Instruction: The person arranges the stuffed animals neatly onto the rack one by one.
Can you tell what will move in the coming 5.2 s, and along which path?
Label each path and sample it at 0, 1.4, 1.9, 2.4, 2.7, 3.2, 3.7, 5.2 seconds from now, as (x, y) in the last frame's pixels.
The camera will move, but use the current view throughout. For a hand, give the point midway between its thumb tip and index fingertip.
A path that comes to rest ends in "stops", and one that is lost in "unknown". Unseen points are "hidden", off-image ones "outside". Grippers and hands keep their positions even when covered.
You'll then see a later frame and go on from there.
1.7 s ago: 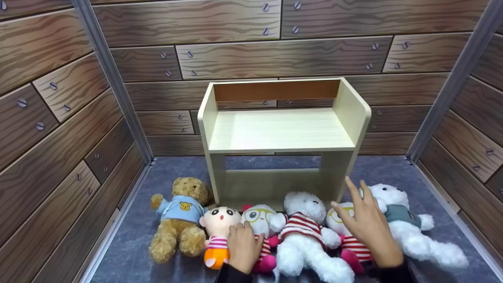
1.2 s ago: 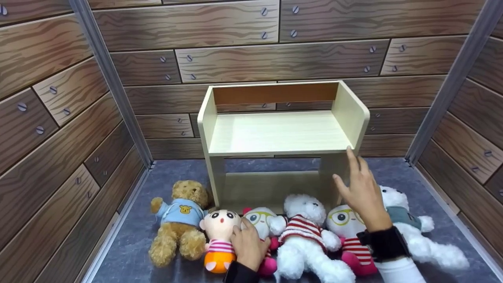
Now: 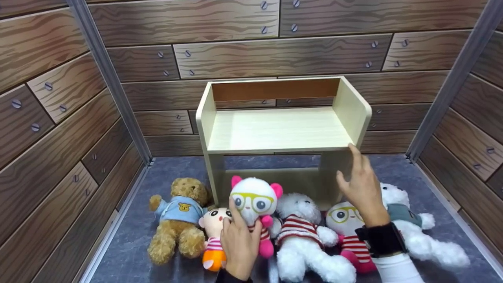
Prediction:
pink and white panda plush with yellow glasses: (254, 214) (239, 107) (238, 100) (234, 96) (234, 95) stops
left hand: (252, 210) (244, 112) (241, 102) (236, 100) (235, 99) (238, 97) (241, 108) (254, 120)

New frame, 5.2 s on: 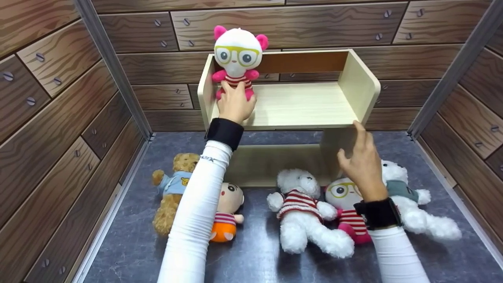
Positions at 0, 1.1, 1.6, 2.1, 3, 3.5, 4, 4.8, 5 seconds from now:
larger pink and white panda plush with yellow glasses: (348, 208) (348, 208) (349, 208) (350, 208) (354, 200) (349, 175) (335, 155) (332, 113) (329, 101)
left hand: (257, 96) (238, 91) (219, 91) stops
right hand: (353, 140) (351, 152) (356, 201) (354, 203) (362, 196) (363, 179) (350, 161) (344, 122) (339, 110)

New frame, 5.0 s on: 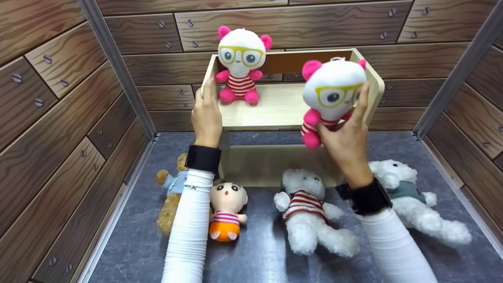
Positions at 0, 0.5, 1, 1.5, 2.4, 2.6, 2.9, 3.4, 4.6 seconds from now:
larger pink and white panda plush with yellow glasses: (333, 101) (331, 89) (325, 84) (313, 76) (304, 65) (300, 64) stops
left hand: (222, 92) (225, 107) (227, 112) stops
right hand: (344, 110) (339, 96) (330, 93) (318, 88) (310, 80) (307, 81) (308, 80) (304, 79) (309, 80)

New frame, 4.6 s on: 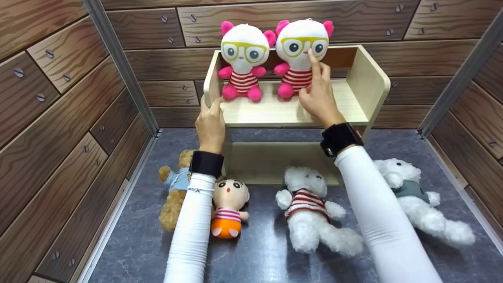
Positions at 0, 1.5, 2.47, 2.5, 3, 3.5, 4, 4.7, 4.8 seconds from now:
left hand: (229, 110) (229, 110) (229, 110) (229, 110) (230, 110) (230, 110) (230, 111) (219, 160) (216, 180)
right hand: (313, 77) (307, 81) (299, 86) (299, 86) (307, 85) (340, 84) (383, 95) stops

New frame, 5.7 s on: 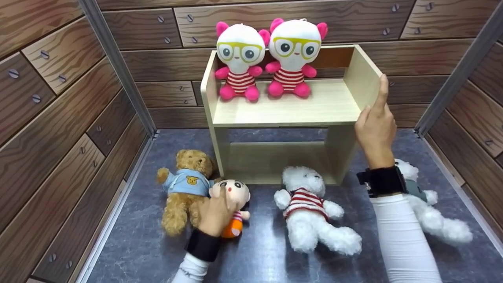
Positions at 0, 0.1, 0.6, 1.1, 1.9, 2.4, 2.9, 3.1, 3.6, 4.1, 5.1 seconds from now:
Shin-chan boy doll with orange shorts: (231, 207) (230, 207) (234, 205) (258, 195) (337, 100) (342, 89) (349, 83) (350, 80) (344, 73) (342, 66) (341, 63)
left hand: (236, 197) (239, 199) (242, 196) (265, 193) (334, 108) (339, 95) (341, 91) (340, 95) (347, 103) (345, 100) (345, 105)

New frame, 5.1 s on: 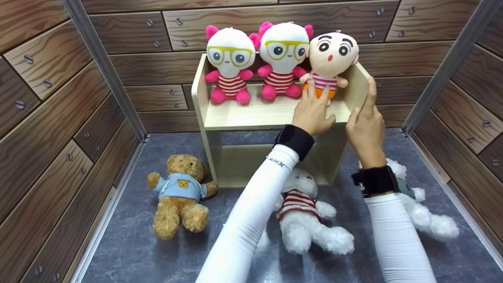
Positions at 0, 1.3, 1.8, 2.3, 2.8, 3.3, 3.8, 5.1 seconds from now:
left hand: (335, 106) (332, 110) (304, 100) (303, 101) (306, 117) (298, 130) (210, 159) (191, 184)

